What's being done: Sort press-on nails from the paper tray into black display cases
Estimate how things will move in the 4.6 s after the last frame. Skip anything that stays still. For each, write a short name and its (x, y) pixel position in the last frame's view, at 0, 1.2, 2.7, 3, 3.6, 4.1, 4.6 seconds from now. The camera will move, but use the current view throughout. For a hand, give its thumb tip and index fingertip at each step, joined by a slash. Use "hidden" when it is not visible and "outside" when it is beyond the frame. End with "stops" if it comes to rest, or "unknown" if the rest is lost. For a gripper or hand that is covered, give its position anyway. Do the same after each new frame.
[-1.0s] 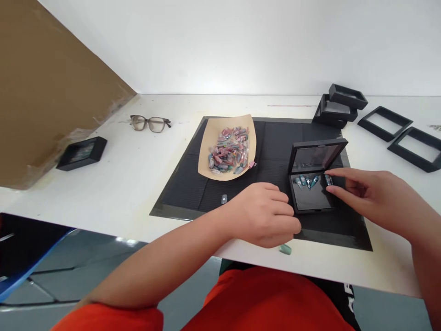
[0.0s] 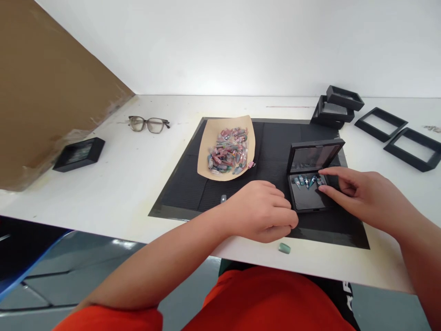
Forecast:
left hand: (292, 215)/(285, 229) (289, 215)/(285, 228) (288, 203)/(285, 214) (262, 173)/(270, 179) (207, 166)/(219, 143) (219, 159)/(225, 151) (215, 164)/(220, 142)
right hand: (319, 186)/(319, 179) (313, 183)/(327, 192) (321, 174)/(320, 184) (320, 176)/(323, 185) (319, 178)/(325, 185) (317, 179)/(323, 185) (317, 181)/(324, 183)

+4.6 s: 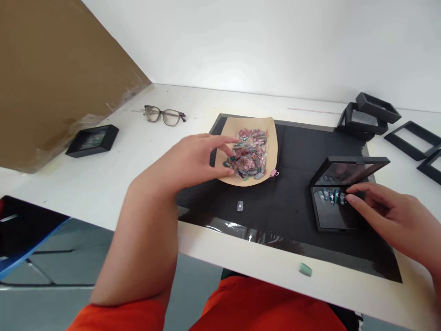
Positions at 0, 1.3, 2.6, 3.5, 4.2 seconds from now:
left hand: (234, 166)/(239, 143) (239, 161)/(248, 151) (233, 155)/(255, 149) (233, 152)/(258, 154) (244, 155)/(267, 168)

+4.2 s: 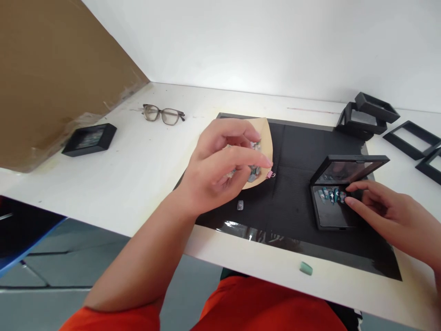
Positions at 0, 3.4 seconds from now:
left hand: (245, 154)/(268, 167) (377, 307)/(361, 284)
right hand: (345, 200)/(345, 196) outside/(394, 326)

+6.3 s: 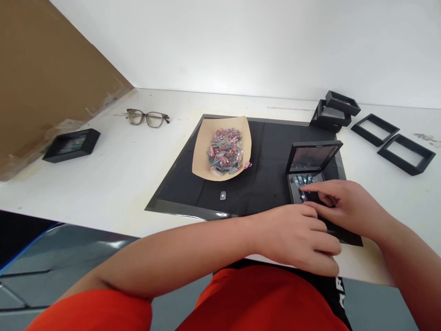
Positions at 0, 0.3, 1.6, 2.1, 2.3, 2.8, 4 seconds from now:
left hand: (332, 248)/(329, 266) (324, 228)/(329, 247) (214, 160)/(225, 151) (215, 151)/(222, 153) (215, 148)/(221, 151) (217, 149)/(223, 152) (330, 216)/(317, 228)
right hand: (306, 200)/(299, 194) (307, 201)/(302, 198) (313, 189)/(314, 188) (314, 191)/(313, 187) (313, 191)/(314, 188) (314, 193)/(313, 188) (315, 226)/(304, 206)

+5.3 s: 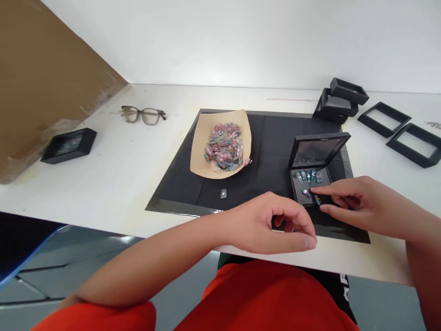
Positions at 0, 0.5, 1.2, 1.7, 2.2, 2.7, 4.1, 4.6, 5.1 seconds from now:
left hand: (317, 250)/(308, 251) (300, 206)/(299, 196) (298, 208)/(301, 192) (298, 208)/(302, 194) (299, 210)/(304, 190) (299, 215)/(307, 195) (299, 208)/(304, 191) (299, 206)/(304, 191) (302, 212)/(306, 187)
right hand: (319, 207)/(307, 199) (320, 204)/(308, 193) (319, 201)/(305, 189) (319, 201)/(306, 191) (317, 201)/(305, 192) (318, 201)/(307, 195) (317, 199)/(309, 191) (318, 201)/(314, 199) (316, 202)/(314, 196)

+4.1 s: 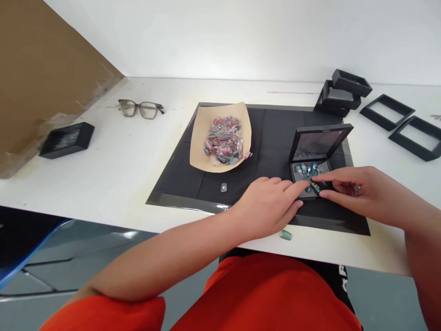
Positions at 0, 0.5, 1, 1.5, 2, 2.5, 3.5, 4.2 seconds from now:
left hand: (300, 202)/(304, 185) (300, 200)/(305, 185) (302, 205)/(307, 181) (240, 138)/(244, 139) (224, 161)/(233, 144) (222, 154)/(237, 146) (216, 137)/(220, 107) (218, 152)/(228, 121)
right hand: (318, 192)/(309, 185) (318, 194)/(314, 193) (316, 195)/(314, 190) (320, 198)/(316, 188) (321, 191)/(315, 176) (321, 188)/(317, 179) (328, 186)/(321, 176) (327, 186)/(322, 176)

